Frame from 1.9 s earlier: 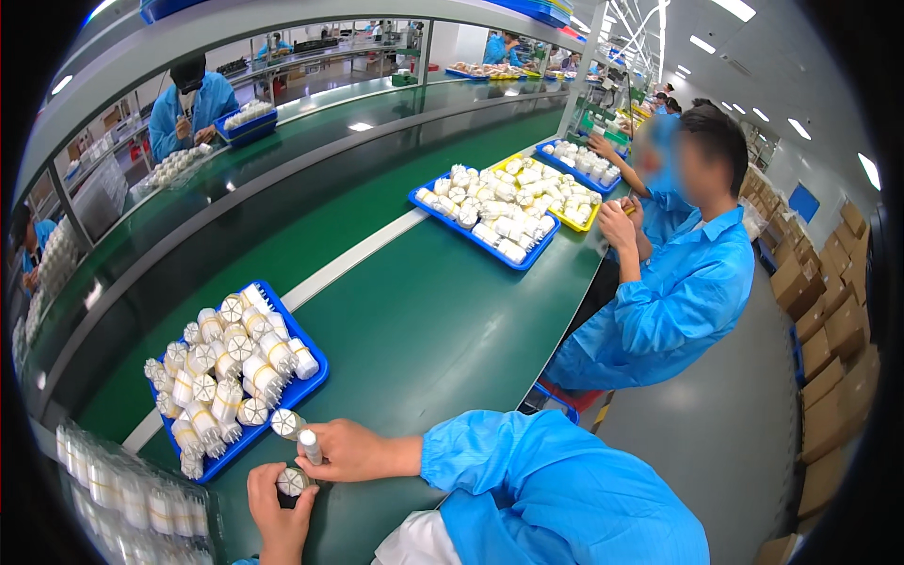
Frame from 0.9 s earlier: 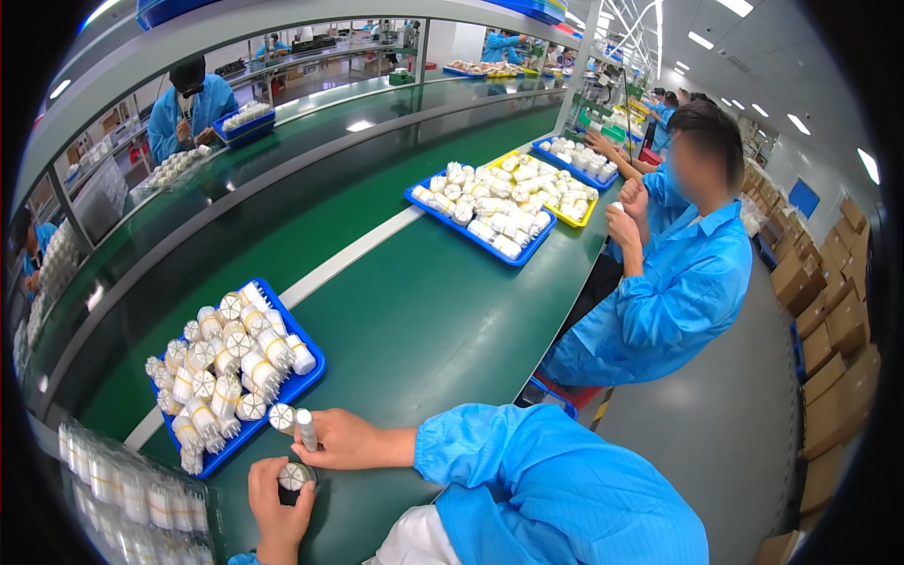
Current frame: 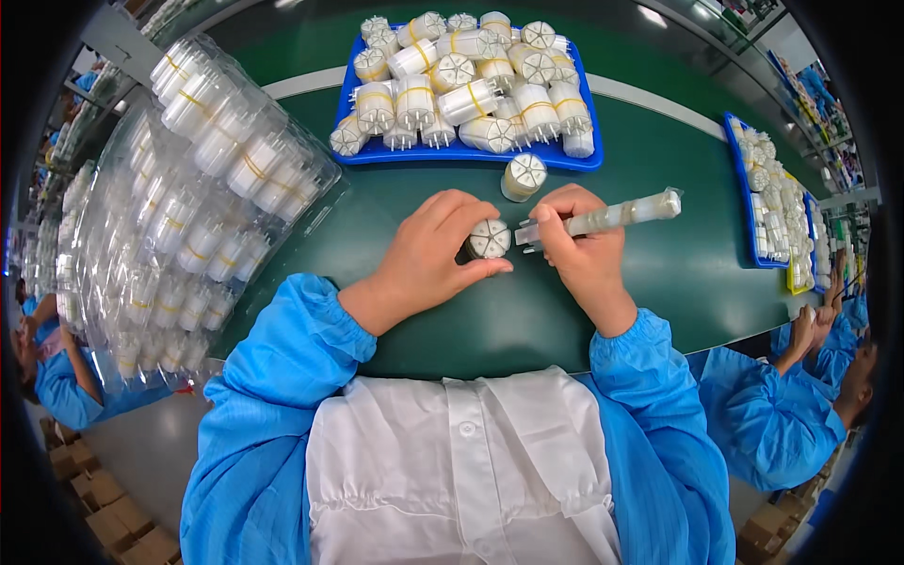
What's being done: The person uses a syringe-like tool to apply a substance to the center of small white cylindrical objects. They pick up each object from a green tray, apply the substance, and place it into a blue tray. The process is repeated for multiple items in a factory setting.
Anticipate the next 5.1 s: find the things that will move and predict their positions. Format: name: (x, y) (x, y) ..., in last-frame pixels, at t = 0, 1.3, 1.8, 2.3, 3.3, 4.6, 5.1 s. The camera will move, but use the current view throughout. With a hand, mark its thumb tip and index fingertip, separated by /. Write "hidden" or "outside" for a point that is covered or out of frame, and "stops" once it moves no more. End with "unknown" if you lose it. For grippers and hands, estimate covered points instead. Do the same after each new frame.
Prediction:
syringe-like applicator tool: (600, 219) (508, 228) (513, 227) (512, 231) (511, 217) (586, 224) (586, 224)
white cylindrical bundle with rubber band: (489, 239) (465, 242) (467, 242) (465, 244) (466, 240) (495, 240) (496, 242)
left hand: (503, 267)/(494, 213) (474, 261)/(478, 222) (474, 261)/(480, 219) (476, 262)/(482, 220) (475, 261)/(484, 218) (501, 261)/(503, 211) (495, 263)/(509, 211)
right hand: (534, 212)/(541, 220) (486, 227)/(505, 229) (490, 224)/(506, 225) (489, 225)/(507, 228) (492, 224)/(510, 220) (520, 219)/(532, 229) (520, 216)/(532, 226)

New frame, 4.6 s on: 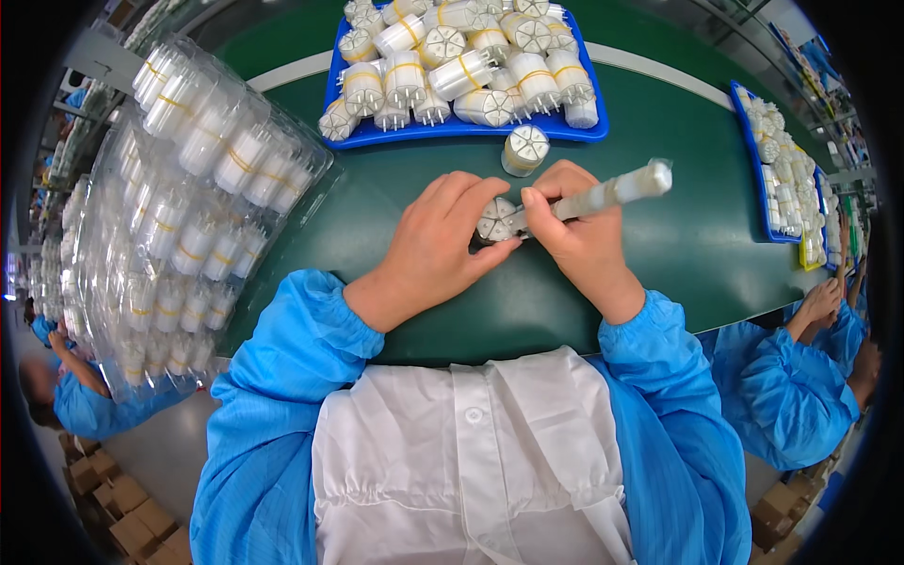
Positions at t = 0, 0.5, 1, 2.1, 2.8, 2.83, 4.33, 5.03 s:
syringe-like applicator tool: (593, 199) (594, 199) (596, 196) (598, 196) (651, 166) (651, 166) (627, 188) (619, 183)
white cylindrical bundle with rubber band: (497, 220) (499, 222) (501, 222) (504, 224) hidden hidden (418, 173) (418, 173)
white cylindrical bundle with rubber band: (524, 150) (524, 150) (524, 150) (524, 150) (524, 150) (524, 150) (519, 207) (524, 209)
left hand: (505, 242)/(504, 189) (499, 244)/(510, 189) (505, 244)/(515, 186) (506, 252)/(515, 183) (463, 178)/(463, 126) (480, 178)/(485, 126) (523, 230)/(527, 176) (524, 233)/(530, 172)
right hand: (523, 196)/(537, 207) (523, 193)/(536, 204) (526, 193)/(539, 202) (526, 193)/(541, 203) (591, 141)/(591, 157) (591, 142)/(591, 158) (553, 175)/(563, 190) (553, 174)/(564, 186)

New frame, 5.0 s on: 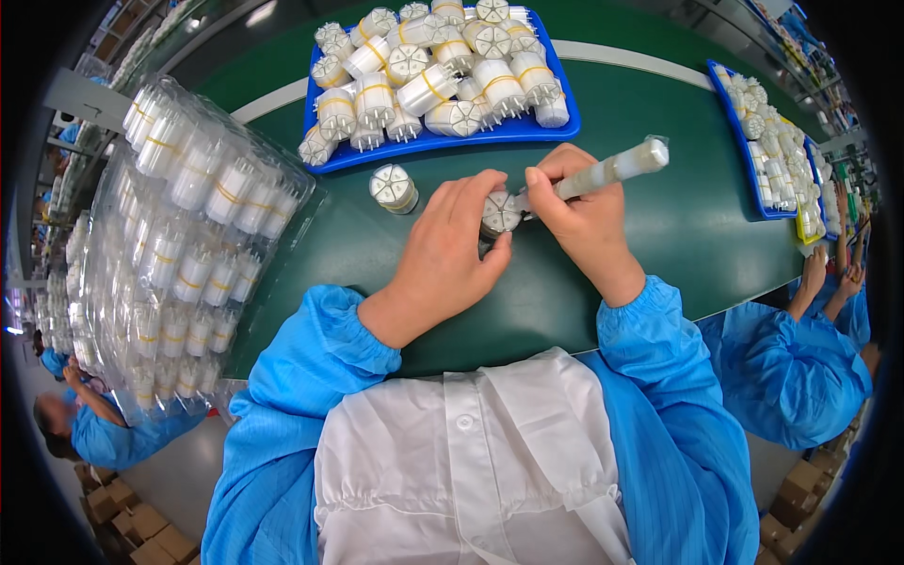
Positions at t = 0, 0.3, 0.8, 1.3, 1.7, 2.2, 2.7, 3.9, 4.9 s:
syringe-like applicator tool: (593, 178) (585, 181) (585, 185) (582, 187) (594, 188) (576, 196) (573, 197) (554, 229) (592, 185)
white cylindrical bundle with rubber band: (394, 189) (394, 189) (394, 189) (394, 189) (394, 189) (406, 176) (279, 223) hidden hidden
white cylindrical bundle with rubber band: (500, 213) (500, 213) (502, 217) (502, 218) (418, 252) (366, 264) (298, 281) hidden hidden
white cylindrical bundle with rubber band: (336, 113) (336, 113) (336, 113) (336, 113) (336, 113) (336, 113) (336, 113) (334, 110) (486, 218)
left hand: (504, 237)/(502, 177) (500, 232)/(494, 171) (495, 233)/(497, 169) (507, 239)/(506, 171) (431, 268)/(414, 203) (417, 198)/(392, 166) (273, 245)/(242, 194) (327, 167)/(321, 134) (481, 239)/(493, 188)
right hand: (525, 177)/(538, 187) (519, 182)/(533, 192) (520, 182)/(535, 193) (516, 185)/(532, 193) (525, 181)/(541, 197) (525, 194)/(538, 204) (521, 195)/(533, 205) (501, 216)/(518, 221) (512, 185)/(524, 192)

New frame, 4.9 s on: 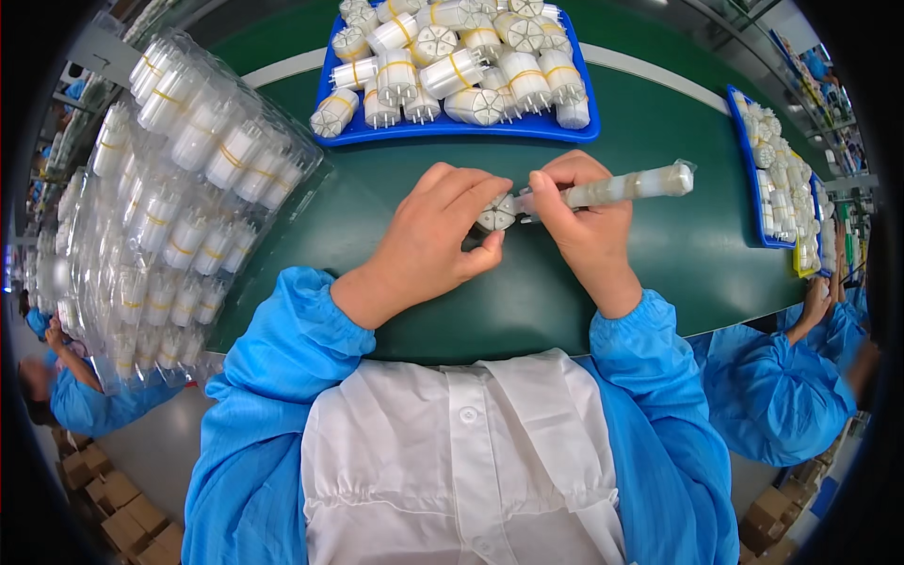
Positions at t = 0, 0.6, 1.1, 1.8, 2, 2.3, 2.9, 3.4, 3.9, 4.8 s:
syringe-like applicator tool: (607, 191) (605, 187) (591, 194) (603, 191) (591, 193) (602, 190) (581, 187) (514, 182) (567, 175) (601, 185)
white cylindrical bundle with rubber band: (494, 210) (494, 209) (492, 208) (493, 210) (496, 211) (495, 209) (415, 172) (395, 169) stops
white cylindrical bundle with rubber band: (397, 78) (397, 78) (397, 78) (397, 78) (397, 78) (397, 78) (397, 78) (388, 75) (465, 149) (517, 193)
left hand: (488, 232)/(508, 181) (496, 234)/(500, 161) (489, 228)/(497, 161) (493, 238)/(503, 166) (496, 235)/(506, 163) (497, 239)/(502, 164) (417, 194)/(417, 142) (396, 102)/(388, 81) (451, 178)/(451, 124) (519, 218)/(523, 163)
right hand: (527, 180)/(538, 188) (532, 174)/(543, 186) (519, 181)/(533, 189) (529, 179)/(543, 187) (519, 185)/(533, 193) (527, 178)/(540, 189) (519, 178)/(530, 185) (495, 184)/(512, 190) (532, 169)/(539, 177) (537, 170)/(549, 182)

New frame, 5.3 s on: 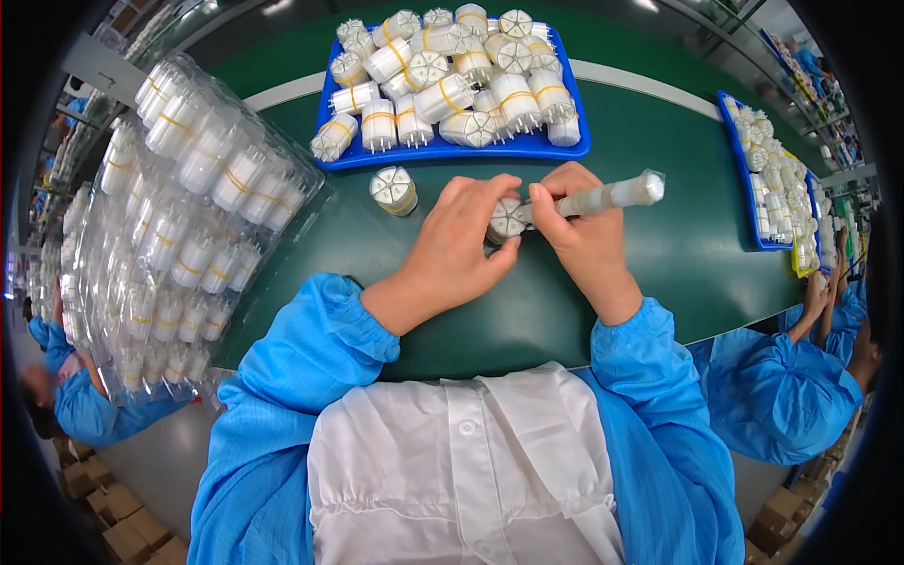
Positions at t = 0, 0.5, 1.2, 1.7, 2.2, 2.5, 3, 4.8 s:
syringe-like applicator tool: (593, 199) (595, 195) (591, 206) (592, 204) (581, 215) (581, 212) (581, 217) (488, 223)
white cylindrical bundle with rubber band: (394, 191) (394, 191) (394, 191) (394, 191) (394, 191) (401, 187) (199, 207) hidden
white cylindrical bundle with rubber band: (507, 219) (507, 222) (508, 223) (509, 226) (378, 248) (311, 265) (171, 307) hidden
left hand: (512, 240)/(514, 179) (513, 246)/(512, 178) (503, 240)/(509, 176) (514, 252)/(520, 184) (408, 257)/(386, 191) (414, 213)/(386, 170) (183, 229)/(159, 188) (342, 159)/(340, 136)
right hand: (529, 191)/(543, 202) (530, 191)/(544, 201) (527, 196)/(540, 203) (527, 197)/(540, 205) (524, 207)/(536, 217) (530, 209)/(542, 216) (528, 211)/(541, 220) (482, 226)/(498, 226)

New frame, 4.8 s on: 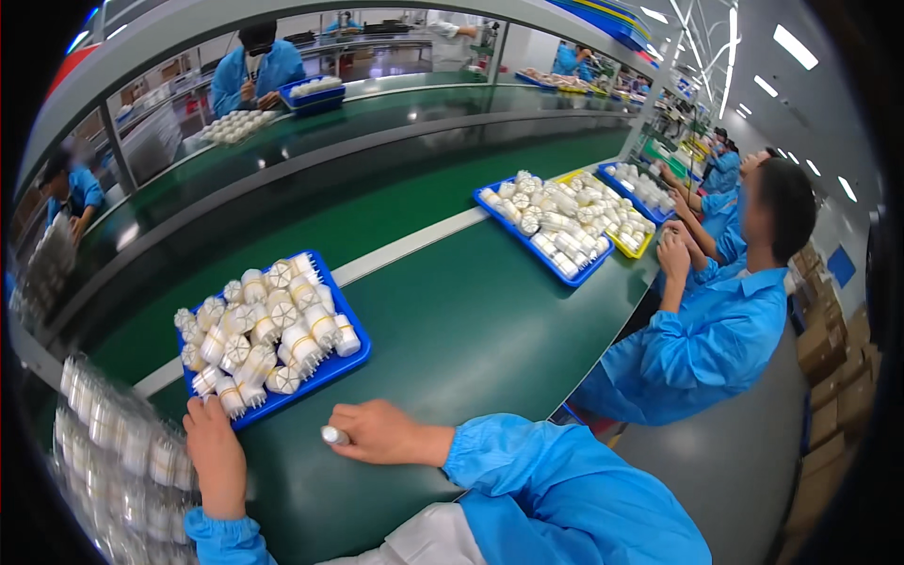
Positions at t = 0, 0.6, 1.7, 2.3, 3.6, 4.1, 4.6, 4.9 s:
syringe-like applicator tool: (335, 435) (331, 429) (323, 423) (319, 422) (318, 423) (358, 375) (358, 401) (357, 420)
white cylindrical bundle with rubber band: (202, 405) (308, 458) (307, 453) (305, 452) (305, 451) (310, 448) (319, 452) (319, 451)
left hand: (221, 425)/(212, 409) (319, 464)/(307, 437) (322, 460)/(304, 431) (322, 460)/(304, 432) (322, 461)/(303, 433) (334, 456)/(302, 430) (341, 462)/(315, 430) (340, 460)/(311, 426)
right hand: (331, 440)/(344, 434) (325, 439)/(341, 430) (322, 438)/(333, 429) (321, 438)/(332, 429) (321, 438)/(330, 426) (318, 398)/(326, 402) (316, 426)/(326, 423) (314, 433)/(326, 431)

